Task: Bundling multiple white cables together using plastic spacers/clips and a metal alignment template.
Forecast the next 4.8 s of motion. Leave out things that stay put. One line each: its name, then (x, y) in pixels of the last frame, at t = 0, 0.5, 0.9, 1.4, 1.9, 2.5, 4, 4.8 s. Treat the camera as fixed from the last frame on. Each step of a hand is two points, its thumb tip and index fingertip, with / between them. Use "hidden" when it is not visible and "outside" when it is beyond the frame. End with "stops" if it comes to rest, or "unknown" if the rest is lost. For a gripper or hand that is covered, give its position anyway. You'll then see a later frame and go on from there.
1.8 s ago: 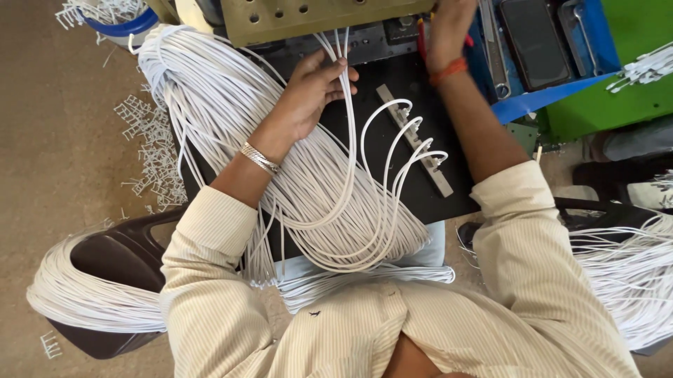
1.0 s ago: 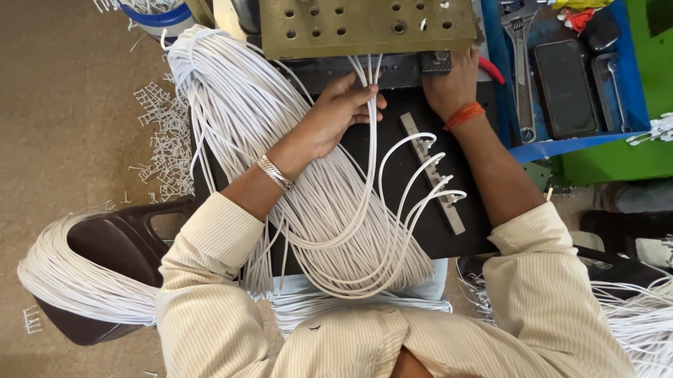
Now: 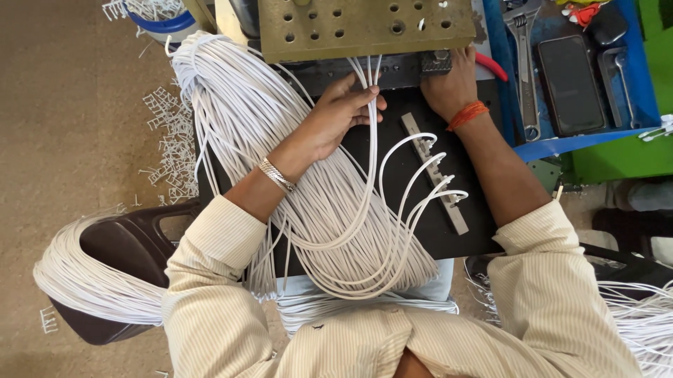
bunch of four white cables: (368, 189) (367, 190) (367, 190) (367, 190) (367, 189) (365, 190) (367, 191) (142, 277)
left hand: (375, 87)/(378, 89) (373, 87)/(382, 82) (370, 86)/(383, 81) (371, 83)/(384, 90) (372, 86)/(386, 90) (366, 75)/(376, 85) (364, 70)/(378, 100) (104, 282)/(129, 275)
right hand: (427, 64)/(424, 42) (426, 65)/(424, 45) (425, 66)/(424, 45) (425, 68)/(426, 44) (426, 66)/(424, 43) (429, 66)/(425, 42) (418, 16)/(412, 16) (487, 148)/(493, 152)

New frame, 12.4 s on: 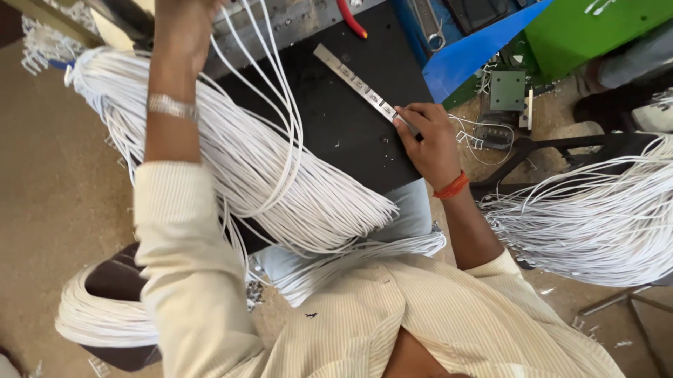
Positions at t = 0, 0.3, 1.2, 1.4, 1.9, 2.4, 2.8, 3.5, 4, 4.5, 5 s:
slotted metal template bar: (367, 91) (350, 97) (351, 98) (351, 98) (351, 98) (351, 98) (351, 98) (362, 93) (347, 81) (363, 91) (372, 98)
bunch of white USB cables: hidden hidden (295, 237) (333, 213) (374, 175) (392, 175) (402, 173) (404, 171) (401, 166) (400, 168) (391, 168)
right hand: (396, 123)/(398, 110) (384, 131)/(386, 120) (353, 285)/(327, 262) (384, 228)/(372, 217) (423, 140)/(404, 133) (415, 133)/(395, 136) (427, 128)/(408, 138) (425, 126)/(406, 135) (422, 128)/(403, 119) (414, 130)/(394, 152) (390, 138)/(381, 145)

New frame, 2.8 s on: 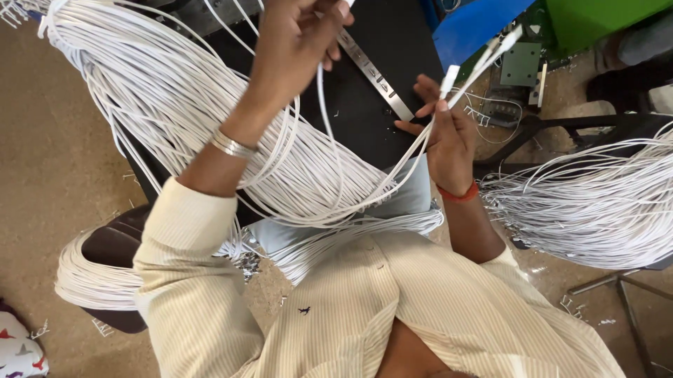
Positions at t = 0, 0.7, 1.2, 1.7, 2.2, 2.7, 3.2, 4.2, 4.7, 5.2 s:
slotted metal template bar: (370, 70) (374, 62) (357, 47) (375, 59) (384, 68) (390, 72) (372, 56) stops
bunch of white USB cables: (412, 152) (415, 150) (412, 145) (410, 147) (401, 146) (418, 145) (410, 140) (401, 134) stops
left hand: (345, 11)/(348, 15) (331, 23)/(332, 26) (421, 85)/(421, 59) (347, 34)/(346, 33) (401, 48)/(383, 46) (410, 43)/(402, 38) (381, 133)/(397, 119) (389, 133)/(393, 117) (394, 145)/(393, 119) (389, 131)/(401, 118)
right hand: (442, 104)/(421, 114) (440, 101)/(419, 110) (437, 104)/(417, 92) (428, 105)/(405, 129) (401, 114)/(391, 121) (446, 99)/(422, 102) (425, 110)/(415, 133) (411, 117)/(400, 140) (408, 115)/(398, 141) (419, 112)/(404, 139)

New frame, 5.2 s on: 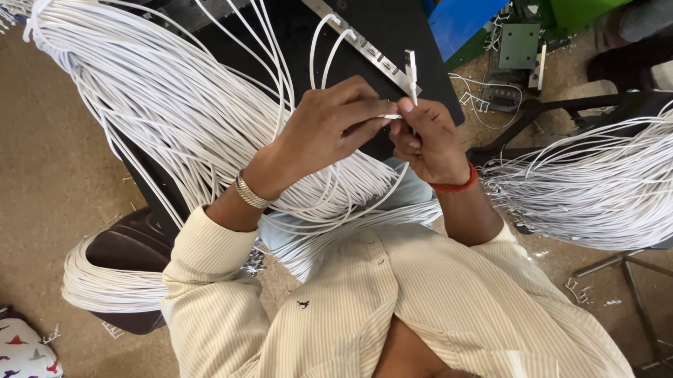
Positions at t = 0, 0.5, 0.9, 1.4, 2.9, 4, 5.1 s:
slotted metal template bar: (364, 45) (364, 45) (364, 45) (380, 61) (361, 42) stops
bunch of white USB cables: (397, 126) (392, 122) (394, 127) (369, 158) (352, 136) stops
left hand: (383, 123)/(395, 109) (388, 126)/(387, 108) (380, 129)/(388, 108) (367, 46)/(362, 47) (413, 112)/(426, 92) (413, 119)/(426, 96) (407, 109)/(418, 88)
right hand: (414, 102)/(399, 130) (401, 110)/(387, 126) (412, 104)/(391, 127) (432, 91)/(403, 109) (440, 93)/(430, 120) (442, 96)/(422, 127) (438, 91)/(425, 121)

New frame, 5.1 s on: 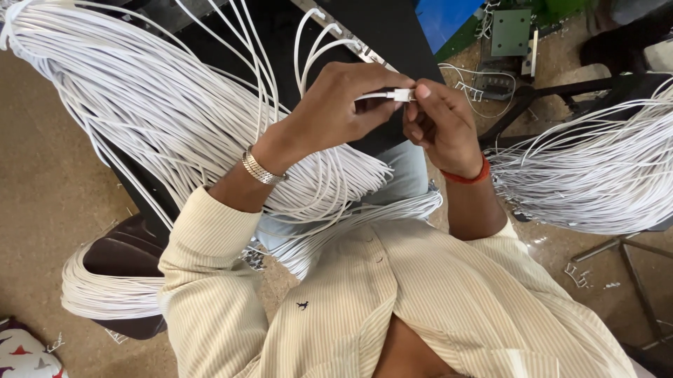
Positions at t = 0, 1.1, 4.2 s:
slotted metal template bar: (345, 37) (345, 37) (362, 41)
left hand: (397, 105)/(407, 83) (388, 70)/(395, 51) unknown
right hand: (428, 86)/(417, 117) (420, 80)/(418, 75) (402, 93)/(416, 79)

